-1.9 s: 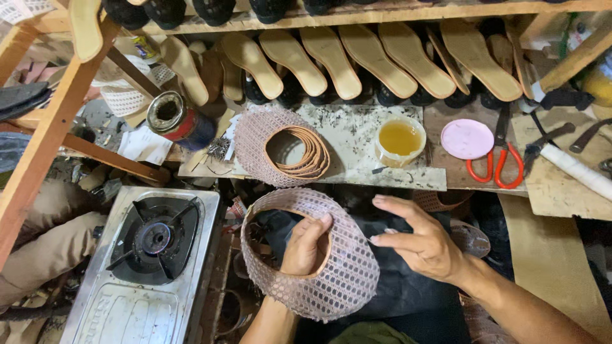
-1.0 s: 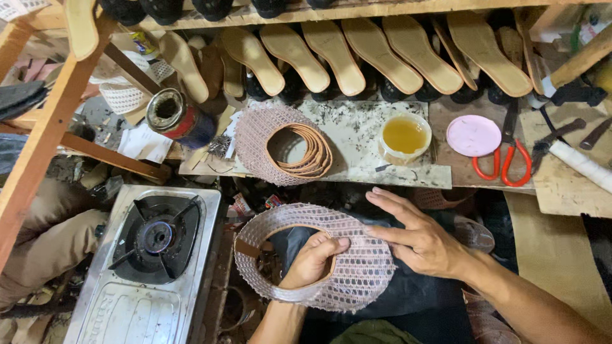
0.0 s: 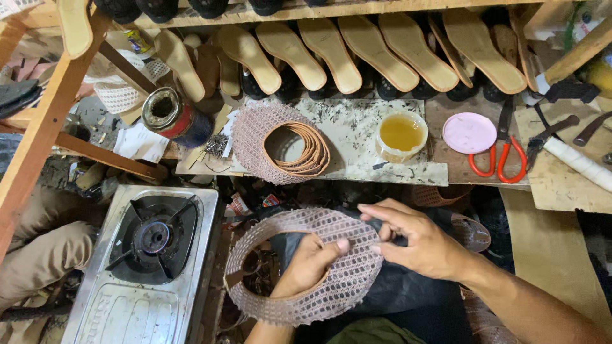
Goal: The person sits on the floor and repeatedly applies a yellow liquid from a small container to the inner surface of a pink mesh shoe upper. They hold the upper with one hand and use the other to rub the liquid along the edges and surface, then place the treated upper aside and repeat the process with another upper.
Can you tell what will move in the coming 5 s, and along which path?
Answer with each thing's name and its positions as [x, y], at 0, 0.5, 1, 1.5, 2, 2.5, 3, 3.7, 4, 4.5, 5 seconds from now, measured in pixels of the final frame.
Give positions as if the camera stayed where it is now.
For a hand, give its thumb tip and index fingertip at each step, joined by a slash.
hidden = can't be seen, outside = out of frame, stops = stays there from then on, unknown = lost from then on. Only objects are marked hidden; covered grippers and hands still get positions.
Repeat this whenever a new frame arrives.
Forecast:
pink mesh shoe upper: [327, 272] [323, 268] [342, 281] [327, 269] [322, 269] [318, 265] [323, 275] [324, 277] [318, 281] [309, 260] [419, 268]
left hand: [343, 247]/[353, 238] [340, 243]/[350, 236] [362, 268]/[375, 252] [349, 255]/[362, 239] [341, 244]/[351, 231] [332, 237]/[343, 224] [344, 257]/[354, 239] [345, 256]/[354, 239] [335, 249]/[344, 238] [299, 230]/[293, 220] [355, 256]/[353, 226]
right hand: [379, 250]/[362, 212] [397, 157]/[403, 140] [391, 239]/[365, 236] [391, 239]/[376, 238] [408, 167]/[406, 148] [389, 235]/[367, 218] [386, 236]/[362, 224] [395, 239]/[373, 229] [388, 239]/[373, 220] outside/[374, 278] [455, 335]/[489, 297]

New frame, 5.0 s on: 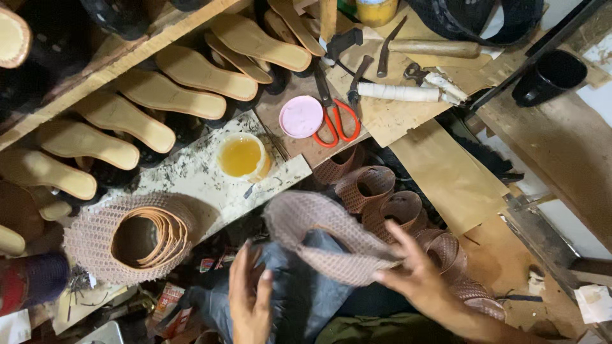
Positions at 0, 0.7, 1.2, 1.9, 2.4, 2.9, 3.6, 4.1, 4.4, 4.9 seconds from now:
pink mesh shoe upper: [327, 239] [348, 170] hidden hidden hidden hidden hidden hidden hidden hidden
pink mesh shoe upper: [110, 239] [110, 239] [110, 239] [110, 239] [110, 239] [110, 239] [110, 239] [195, 286] outside [216, 317]
left hand: [265, 273]/[248, 248] [262, 277]/[247, 260] [278, 271]/[261, 247] [285, 269]/[287, 250] [272, 256]/[296, 266] [263, 252]/[283, 242] [204, 235]/[180, 220] [254, 276]/[264, 280] [264, 288]/[287, 292] [201, 284]/[211, 272]
right hand: [378, 276]/[389, 222] [340, 164]/[362, 149] [313, 168]/[325, 159] [387, 188]/[361, 175] [293, 227]/[273, 201] [295, 220]/[272, 194] [295, 236]/[283, 215] [274, 239]/[266, 209] [262, 255]/[251, 219] [263, 272]/[240, 233]

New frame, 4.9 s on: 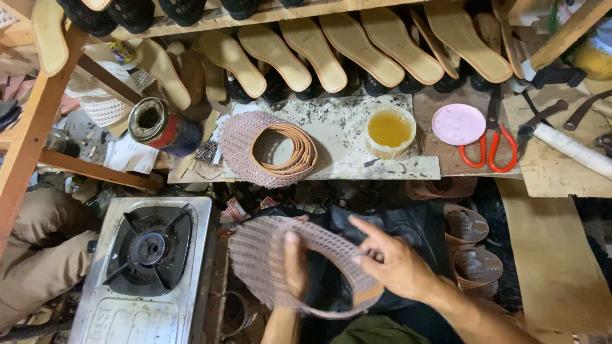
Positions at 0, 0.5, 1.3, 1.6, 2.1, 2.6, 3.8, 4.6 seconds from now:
pink mesh shoe upper: [292, 266] [303, 257] [330, 242] [324, 240] [323, 232] [315, 240] [323, 231] [306, 227]
left hand: [296, 232]/[305, 227] [307, 226]/[321, 234] [347, 215]/[354, 207] [343, 211]/[349, 206] [337, 210]/[344, 206] [326, 220]/[333, 216] [338, 216]/[342, 206] [327, 217]/[336, 219]
right hand: [355, 257]/[352, 212] [382, 158]/[393, 133] [376, 218]/[359, 197] [383, 217]/[363, 208] [368, 219]/[358, 189] [393, 148]/[400, 131] [363, 241]/[354, 207] [383, 174]/[388, 168]

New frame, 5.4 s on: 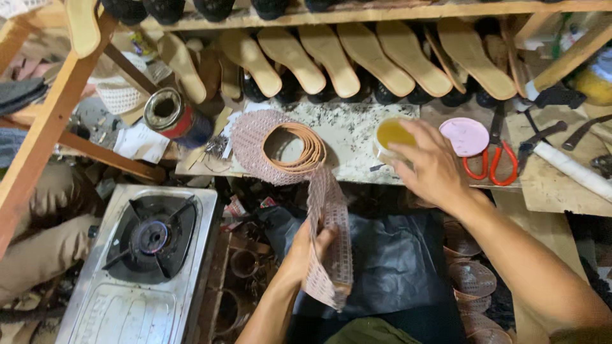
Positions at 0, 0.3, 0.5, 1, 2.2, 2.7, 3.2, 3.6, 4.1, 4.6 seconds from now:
pink mesh shoe upper: [328, 237] [305, 232] [309, 226] [330, 225] [313, 243] [333, 234] [338, 230] [327, 234] [326, 246] [341, 253]
left hand: [333, 227]/[331, 223] [324, 222]/[324, 226] [329, 220]/[334, 225] [347, 224]/[355, 224] [325, 219]/[320, 202] [340, 223]/[347, 218] [335, 218]/[343, 215] [327, 230]/[330, 216] [324, 220]/[332, 218] [332, 218]/[341, 211]
right hand: [395, 165]/[393, 145] [394, 157]/[400, 134] [390, 183]/[395, 177] [379, 236]/[358, 221] [393, 161]/[404, 150] [378, 237]/[354, 218] [377, 249]/[359, 243] [394, 170]/[393, 151] [383, 200]/[383, 194] [382, 243]/[356, 236]

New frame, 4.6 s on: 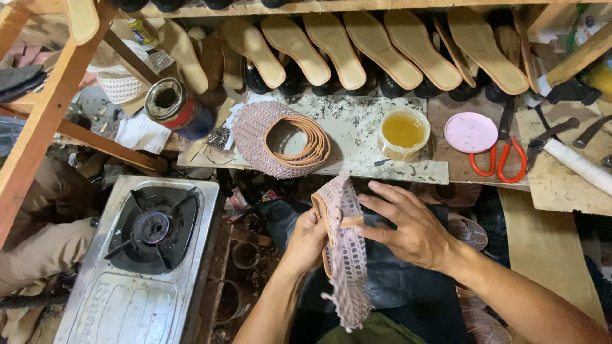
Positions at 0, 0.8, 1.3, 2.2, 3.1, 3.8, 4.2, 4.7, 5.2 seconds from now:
pink mesh shoe upper: [343, 248] [299, 259] [326, 255] [328, 248] [323, 251] [324, 248] [322, 242] [315, 246] [318, 253]
left hand: [335, 214]/[344, 206] [311, 194]/[321, 187] [335, 193]/[341, 183] [310, 185]/[318, 170] [317, 193]/[326, 189] [323, 200]/[332, 191] [317, 187]/[327, 179] [330, 215]/[340, 215] [331, 216]/[340, 212]
right hand: [385, 240]/[359, 232] [395, 155]/[403, 146] [378, 212]/[355, 198] [370, 229]/[357, 203] [399, 158]/[408, 153] [375, 211]/[355, 204] [376, 225]/[360, 206] [381, 173]/[386, 155] [388, 203]/[384, 191]

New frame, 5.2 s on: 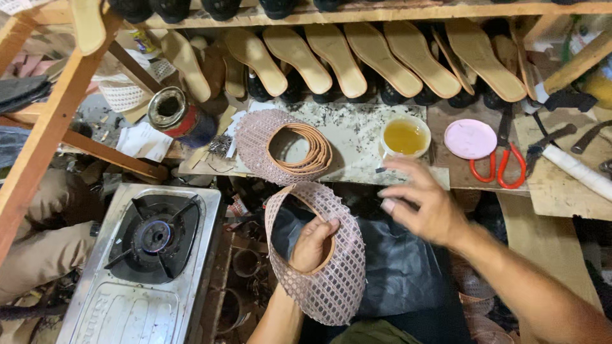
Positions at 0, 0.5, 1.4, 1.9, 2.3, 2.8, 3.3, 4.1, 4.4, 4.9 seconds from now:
pink mesh shoe upper: [321, 260] [327, 267] [336, 260] [336, 260] [343, 270] [337, 263] [330, 260] [336, 268] [339, 274] [326, 261]
left hand: [334, 223]/[342, 218] [341, 229]/[352, 225] [336, 231]/[346, 230] [336, 227]/[351, 225] [341, 238]/[356, 239] [333, 227]/[350, 225] [345, 237]/[358, 229] [349, 252]/[366, 239] [353, 258]/[367, 246] [340, 238]/[355, 229]
right hand: [390, 209]/[386, 197] [387, 238]/[363, 230] [393, 164]/[400, 137] [389, 242]/[375, 225] [387, 240]/[369, 233] [388, 240]/[373, 231] [377, 215]/[371, 194] [396, 255]/[373, 243] [393, 251]/[368, 244] [396, 244]/[381, 241]

